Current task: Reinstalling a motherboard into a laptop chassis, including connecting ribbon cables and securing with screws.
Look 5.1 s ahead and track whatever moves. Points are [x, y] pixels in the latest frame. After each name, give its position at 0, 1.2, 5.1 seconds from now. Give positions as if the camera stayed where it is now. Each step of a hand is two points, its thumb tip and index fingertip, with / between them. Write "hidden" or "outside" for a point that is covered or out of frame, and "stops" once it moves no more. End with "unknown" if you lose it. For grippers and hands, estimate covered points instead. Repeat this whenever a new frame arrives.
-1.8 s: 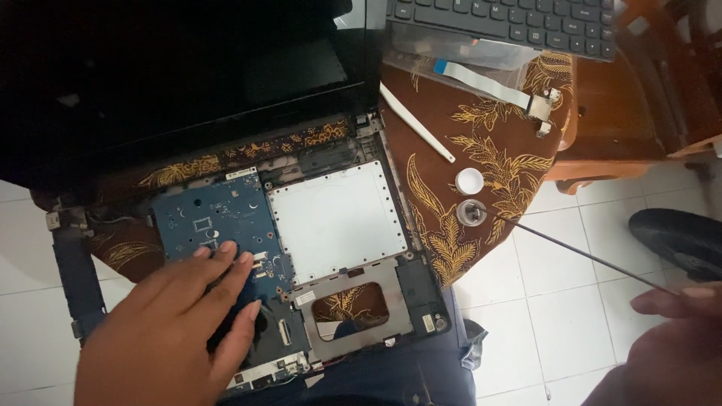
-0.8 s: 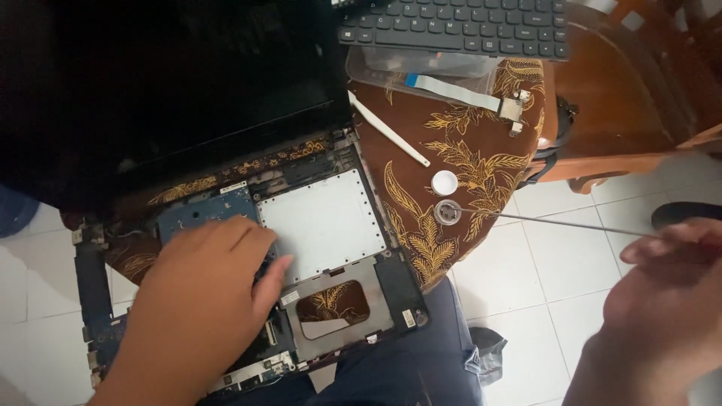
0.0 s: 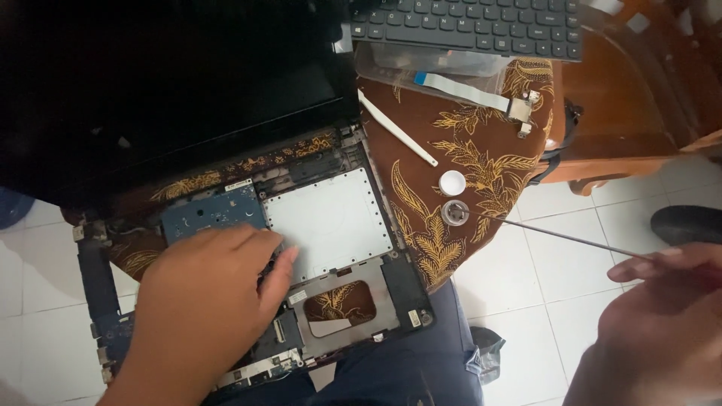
long screwdriver with red and clear handle: [609, 248] [565, 215] hidden
left hand: [289, 256]/[276, 263] [437, 210]/[449, 198] outside
right hand: [720, 279]/[680, 269] [657, 225]/[653, 222] unknown

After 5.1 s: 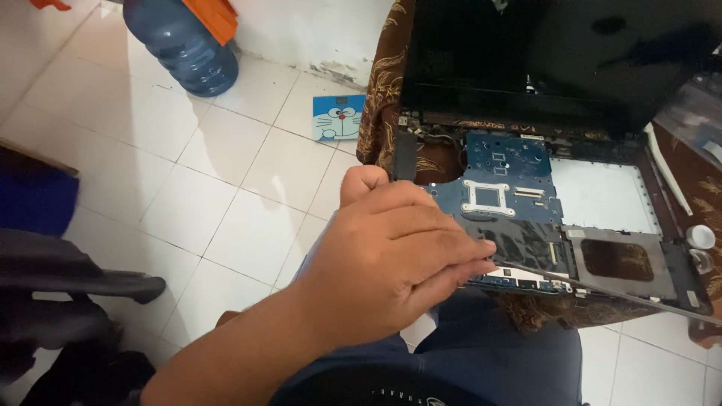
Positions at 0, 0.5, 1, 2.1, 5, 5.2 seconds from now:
long screwdriver with red and clear handle: hidden hidden [615, 260] [607, 250] [438, 220] [425, 200]
left hand: [489, 263]/[489, 251] [490, 263]/[488, 256] [482, 252]/[477, 249] [464, 282]/[468, 194] [404, 242]/[408, 232] [406, 243]/[412, 231]

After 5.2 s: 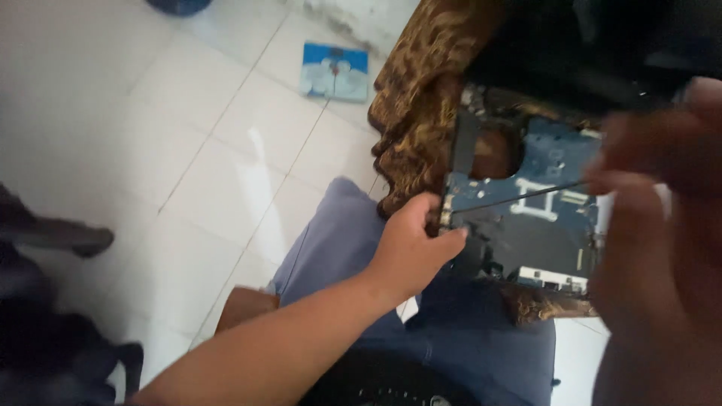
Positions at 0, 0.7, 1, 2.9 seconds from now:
long screwdriver with red and clear handle: [547, 191] [596, 193] [607, 186] outside
open black laptop chassis with screen: [570, 126] [577, 126] [561, 121] [595, 144]
left hand: [463, 228]/[461, 214] [469, 230]/[465, 217] [471, 231]/[451, 212] [451, 205]/[450, 206]
right hand: [613, 164]/[636, 151] [700, 151]/outside [700, 147]/outside outside

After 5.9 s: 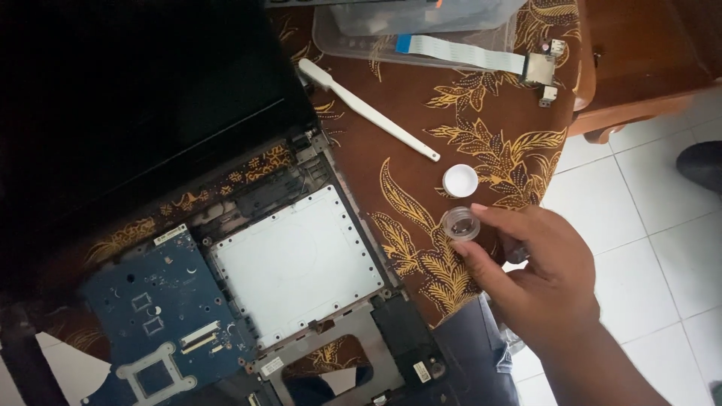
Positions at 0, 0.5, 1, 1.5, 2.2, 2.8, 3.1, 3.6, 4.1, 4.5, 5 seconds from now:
long screwdriver with red and clear handle: [513, 246] [513, 249] hidden hidden hidden hidden outside outside [168, 400] [203, 389] [237, 367]
open black laptop chassis with screen: hidden hidden [214, 213] [164, 240] [74, 313] [66, 323] [67, 316] [38, 325] [34, 330] [43, 332] [67, 317]
blue motherboard with black film: [160, 367] [160, 367] [160, 367] [160, 367] [160, 384] [147, 395] [150, 394] outside outside [153, 401] [158, 399]
right hand: [459, 246]/[475, 214] [456, 245]/[473, 215] [465, 241]/[495, 194] [296, 377]/[303, 294] outside/[173, 305] [102, 405]/[152, 320] [104, 396]/[146, 307] outside/[62, 327] outside/[72, 318] outside/[91, 316] [98, 395]/[111, 304]

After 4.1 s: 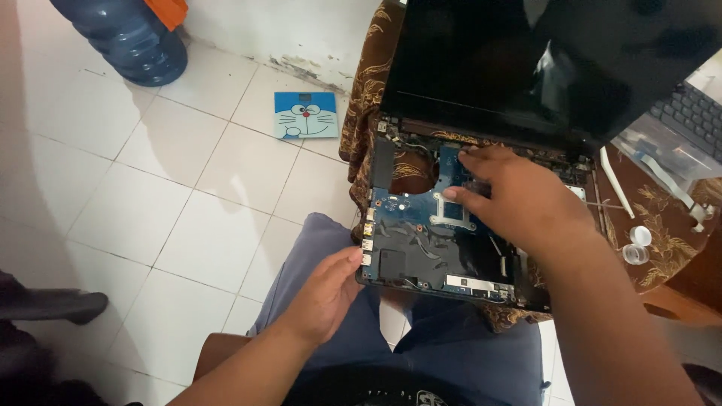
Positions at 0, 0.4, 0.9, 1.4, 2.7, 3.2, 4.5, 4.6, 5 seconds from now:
long screwdriver with red and clear handle: [596, 204] [595, 213] [585, 221] [583, 220] [465, 322] [468, 320] [568, 304] stops
open black laptop chassis with screen: [487, 144] [488, 148] [487, 150] [491, 151] [486, 167] stops
left hand: [357, 252]/[390, 253] [365, 256]/[392, 258] [389, 267]/[392, 254] [394, 271]/[389, 250] [413, 294]/[420, 285] [405, 285]/[413, 278] [399, 275]/[398, 288] [399, 274]/[397, 287] [465, 305]/[454, 319]
right hand: [448, 192]/[465, 153] [450, 196]/[463, 159] [446, 197]/[460, 161] [448, 195]/[461, 159] [470, 312]/[463, 303] [478, 307]/[471, 303] [485, 312]/[485, 316] stops

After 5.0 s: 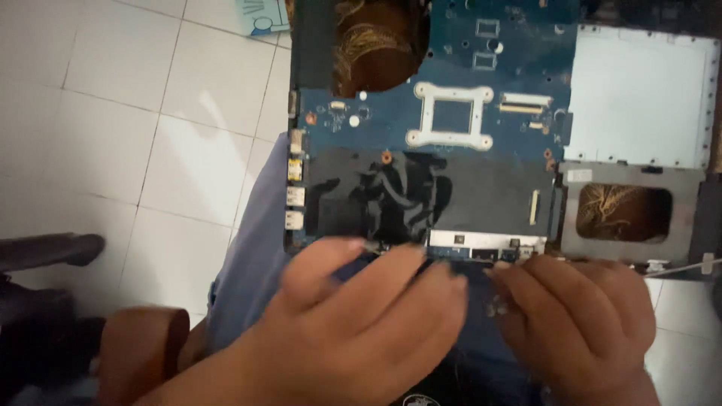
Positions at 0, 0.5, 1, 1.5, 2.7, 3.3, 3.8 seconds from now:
long screwdriver with red and clear handle: [660, 273] [667, 275] [657, 272] [660, 275] [663, 267] [662, 267] [697, 253]
left hand: [463, 291]/[440, 314] [488, 279]/[456, 297] [475, 281]/[459, 286] [464, 268]/[451, 292] [460, 267]/[438, 301] [459, 243]/[453, 281] [472, 268]/[448, 299]
right hand: [499, 279]/[504, 280] [506, 291]/[504, 278] [500, 279]/[502, 282] [516, 271]/[504, 281] [514, 293]/[510, 276] [514, 289]/[513, 272] [509, 297]/[513, 268]

